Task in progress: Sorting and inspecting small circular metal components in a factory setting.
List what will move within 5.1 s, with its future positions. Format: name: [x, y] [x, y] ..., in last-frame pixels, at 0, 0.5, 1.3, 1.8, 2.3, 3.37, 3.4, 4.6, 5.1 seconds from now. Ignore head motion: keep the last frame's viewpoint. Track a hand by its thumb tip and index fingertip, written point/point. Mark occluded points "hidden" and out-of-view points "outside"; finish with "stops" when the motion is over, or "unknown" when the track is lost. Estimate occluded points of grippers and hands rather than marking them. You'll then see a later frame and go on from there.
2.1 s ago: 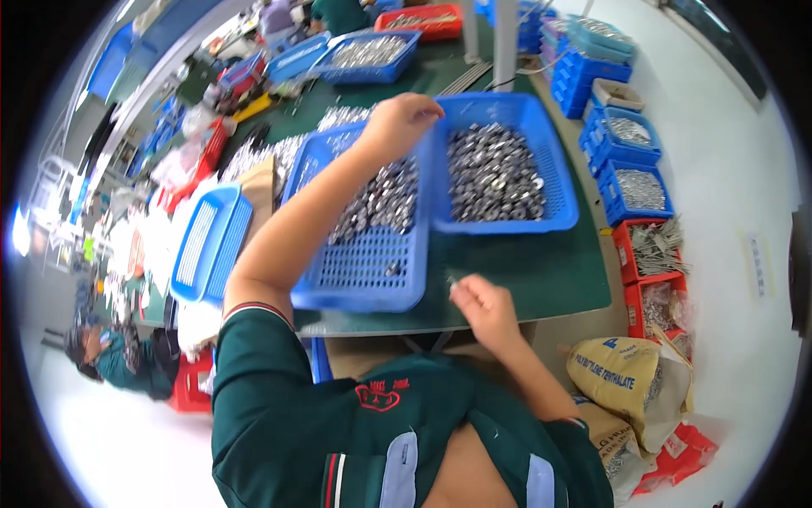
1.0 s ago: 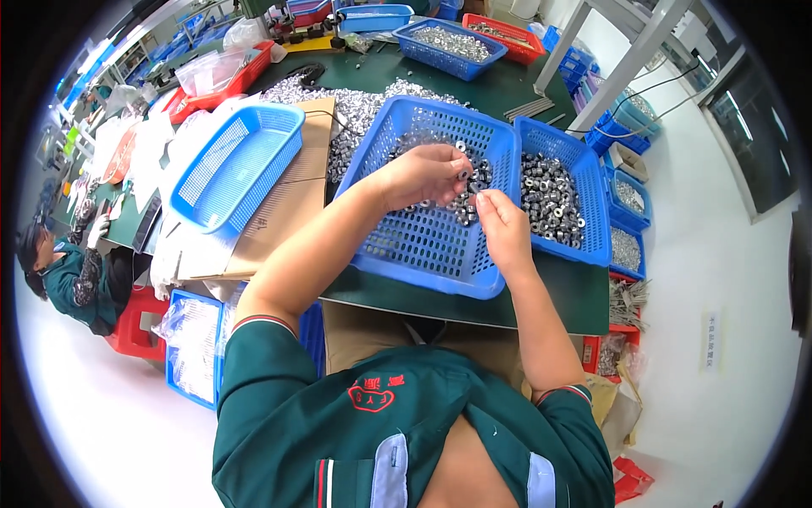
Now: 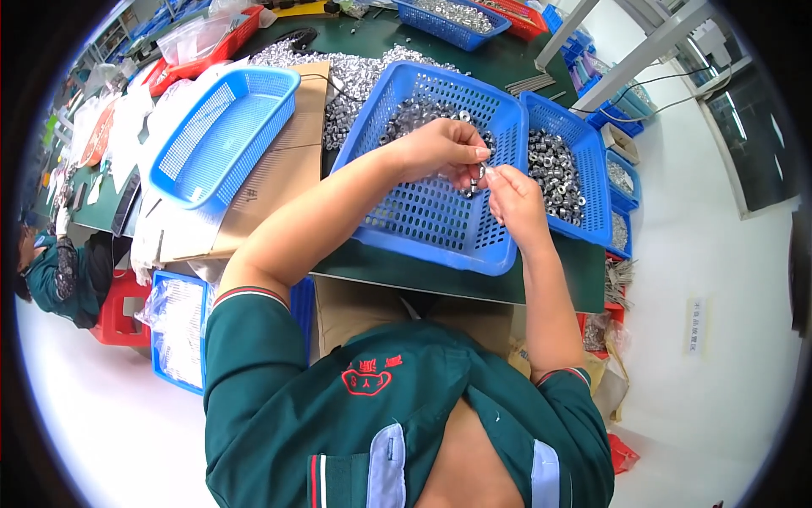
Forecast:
small metal pin tool: [485, 170] [515, 171] [478, 183] [473, 181] [491, 173] stops
handful of small metal rings: [478, 163] [476, 164] [473, 165] [465, 174] [463, 157] [480, 159] [484, 159] [489, 163] [564, 153]
left hand: [486, 150]/[480, 160] [467, 202]/[475, 189] [478, 152]/[477, 171] [478, 165]/[466, 178] [471, 141]/[474, 152] [481, 153]/[492, 152] [481, 154]/[489, 152] [496, 156]/[492, 154] [557, 155]/[561, 154]
right hand: [489, 173]/[483, 187] [514, 178]/[500, 187] [485, 186]/[482, 190] [474, 190]/[485, 201] [496, 174]/[487, 190] [497, 181]/[490, 191] [496, 181]/[490, 191] [486, 178]/[484, 191] [448, 208]/[456, 210]

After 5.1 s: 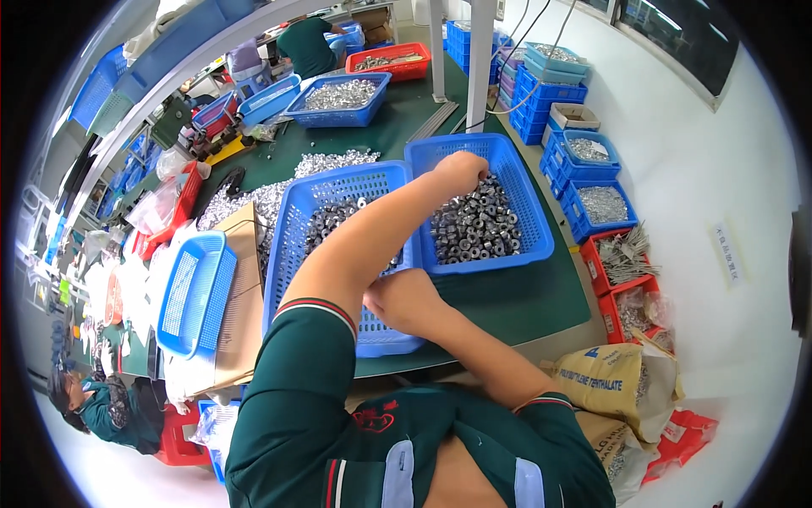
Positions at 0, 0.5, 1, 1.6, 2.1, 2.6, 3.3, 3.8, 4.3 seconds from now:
small metal pin tool: [384, 253] [386, 255] [390, 259] [389, 254] [376, 253] [366, 260] [379, 246] [378, 256] [380, 250]
left hand: [477, 182]/[482, 178] [394, 200]/[396, 190] [386, 270]/[391, 264] [382, 274]/[386, 268] [365, 234]/[370, 246] [369, 242]/[364, 257] [381, 262]/[384, 255] [382, 287]/[377, 278] [361, 228]/[373, 235]
right hand: [365, 298]/[377, 295] [386, 258]/[392, 267] [391, 263]/[395, 269] [393, 258]/[392, 262] [381, 263]/[383, 260] [371, 268]/[383, 268] [383, 253]/[385, 265] stops

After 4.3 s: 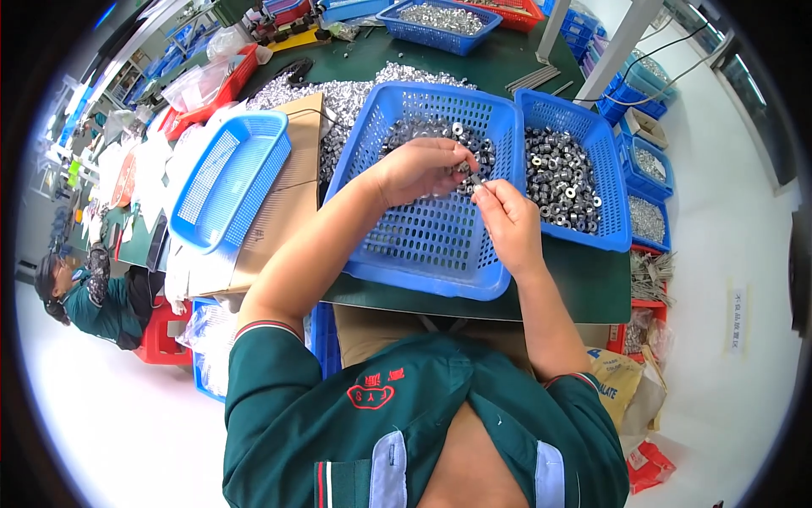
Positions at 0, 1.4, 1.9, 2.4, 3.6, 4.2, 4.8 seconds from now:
small metal pin tool: [478, 183] [465, 192] [477, 188] [476, 185] [462, 191] [443, 201] [474, 183]
handful of small metal rings: [463, 169] [458, 188] hidden hidden [457, 186] [566, 147] hidden
left hand: [465, 154]/[474, 165] [471, 178]/[458, 188] [441, 191]/[448, 185] [451, 189]/[447, 184] [464, 174]/[459, 181] [563, 154]/[564, 148] [532, 109]/[537, 101]
right hand: [479, 192]/[479, 202] [466, 200]/[479, 210] [476, 192]/[478, 200] [475, 192]/[479, 198] [463, 197]/[475, 209] [446, 207]/[457, 214] [476, 191]/[480, 200]

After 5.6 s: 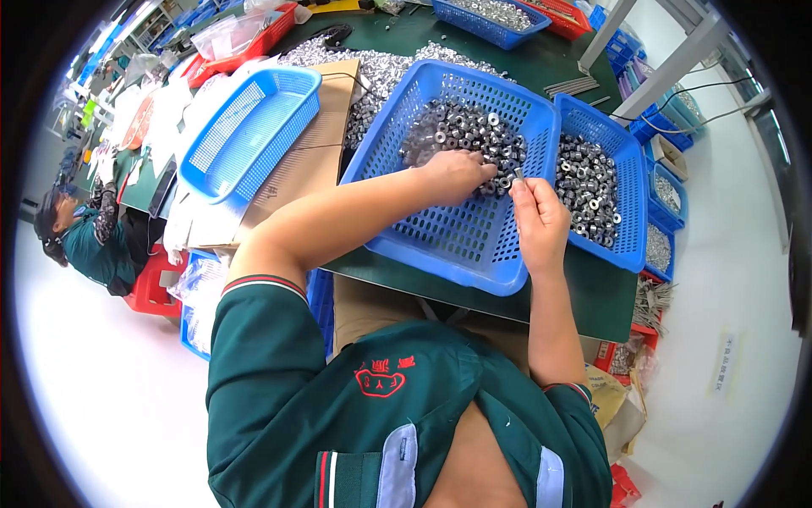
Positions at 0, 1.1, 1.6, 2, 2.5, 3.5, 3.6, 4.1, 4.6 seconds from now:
small metal pin tool: [519, 177] hidden [511, 183] [506, 178] [494, 189] [499, 183] [497, 183] [501, 179] [496, 184]
handful of small metal rings: hidden hidden [487, 155] [495, 160] [488, 182] hidden hidden [491, 164] [489, 179]
left hand: [470, 185]/[485, 175] [445, 235]/[456, 230] [486, 149]/[497, 151] [492, 148]/[500, 155] [499, 172]/[485, 176] [463, 206]/[471, 196] [463, 204]/[469, 195] [489, 156]/[498, 154] [494, 173]/[490, 177]

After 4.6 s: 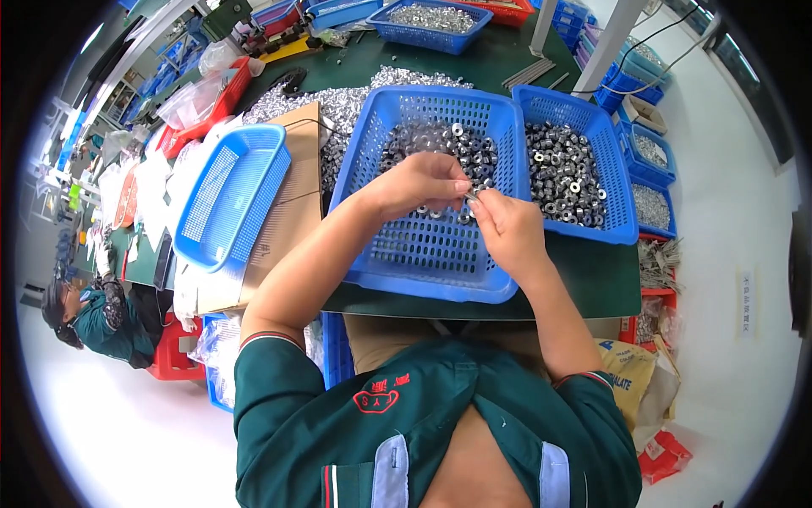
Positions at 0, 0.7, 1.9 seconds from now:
left hand: [466, 185]/[463, 189] [460, 175]/[463, 175] [455, 171]/[469, 169]

